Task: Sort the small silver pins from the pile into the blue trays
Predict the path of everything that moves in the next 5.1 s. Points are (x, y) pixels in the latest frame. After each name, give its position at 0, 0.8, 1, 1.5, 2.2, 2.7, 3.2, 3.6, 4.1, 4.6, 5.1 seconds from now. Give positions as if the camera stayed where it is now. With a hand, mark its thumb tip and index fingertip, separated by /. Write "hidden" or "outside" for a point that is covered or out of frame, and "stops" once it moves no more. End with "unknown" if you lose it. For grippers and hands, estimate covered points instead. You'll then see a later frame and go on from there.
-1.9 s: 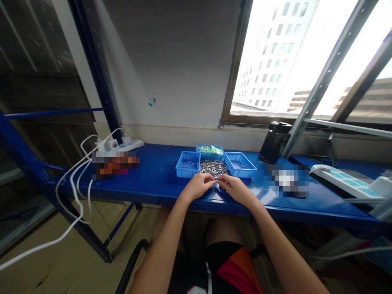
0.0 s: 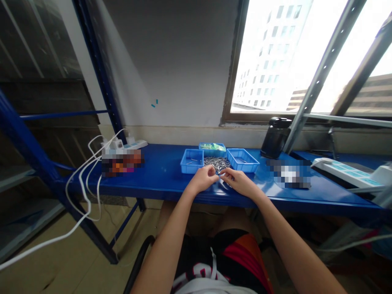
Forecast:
left hand: (218, 178)/(216, 177) (218, 176)/(218, 177) (218, 173)/(217, 179) (217, 174)/(217, 177) (218, 172)/(216, 179) (219, 171)/(218, 177) (224, 181)/(225, 169) (223, 180)/(225, 170) (219, 176)/(220, 176) (219, 180)/(221, 179) (221, 178)/(220, 180)
right hand: (222, 177)/(220, 176) (224, 175)/(222, 179) (224, 174)/(225, 180) (224, 174)/(226, 181) (224, 175)/(225, 181) (224, 174)/(226, 182) (224, 174)/(226, 181) (225, 173)/(226, 181) (224, 174)/(225, 180) stops

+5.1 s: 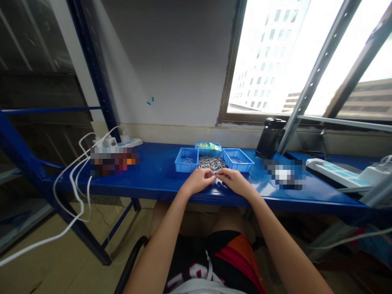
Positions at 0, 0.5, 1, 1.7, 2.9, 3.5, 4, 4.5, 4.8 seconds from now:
left hand: (215, 178)/(215, 180) (219, 180)/(220, 179) (215, 174)/(215, 175) (215, 176)/(216, 177) (213, 170)/(212, 175) (214, 173)/(213, 176) (213, 173)/(214, 177) (211, 176)/(209, 171) (210, 175)/(208, 174)
right hand: (218, 176)/(217, 179) (218, 179)/(218, 183) (218, 177)/(217, 180) (220, 174)/(219, 179) (220, 174)/(218, 175) (228, 167)/(232, 158) (222, 174)/(219, 168) (220, 175)/(218, 173) (219, 176)/(217, 173)

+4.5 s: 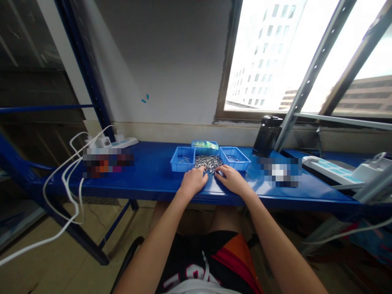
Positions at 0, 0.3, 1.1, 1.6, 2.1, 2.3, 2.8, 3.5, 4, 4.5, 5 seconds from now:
left hand: (207, 174)/(205, 169) (206, 174)/(204, 172) (206, 173)/(204, 173) (205, 174)/(205, 174) (207, 177)/(208, 177) (206, 176)/(207, 176) (208, 177)/(209, 178) (210, 177)/(211, 174) (209, 177)/(210, 178) (210, 177)/(210, 178) (212, 177)/(214, 178)
right hand: (216, 173)/(214, 171) (215, 174)/(213, 171) (215, 176)/(211, 174) (215, 176)/(211, 174) (212, 179)/(207, 177) (212, 178)/(208, 174) (213, 177)/(210, 174) (215, 176)/(213, 177) stops

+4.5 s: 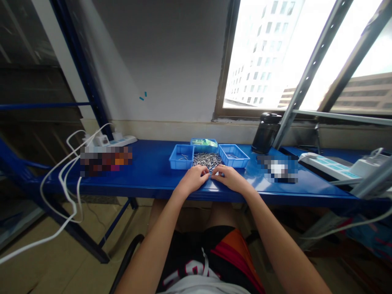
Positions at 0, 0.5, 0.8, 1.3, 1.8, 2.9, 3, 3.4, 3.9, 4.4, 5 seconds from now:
left hand: (209, 175)/(209, 176) (211, 175)/(213, 176) (209, 175)/(211, 173) (209, 173)/(211, 174) (209, 172)/(212, 174) (209, 171)/(209, 172) (209, 172)/(210, 173) (208, 172)/(208, 171) (208, 171)/(208, 172) (211, 175)/(215, 167) (208, 172)/(209, 172)

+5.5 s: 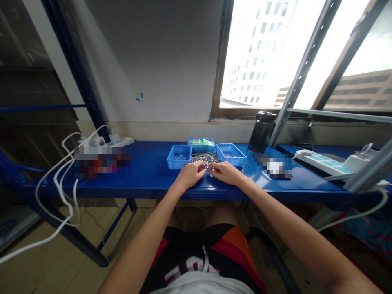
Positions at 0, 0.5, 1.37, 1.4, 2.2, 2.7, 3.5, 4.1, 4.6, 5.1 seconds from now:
left hand: (206, 171)/(206, 171) (207, 170)/(208, 169) (200, 166)/(199, 165) (200, 167)/(199, 167) (199, 170)/(197, 170) (206, 172)/(206, 172) stops

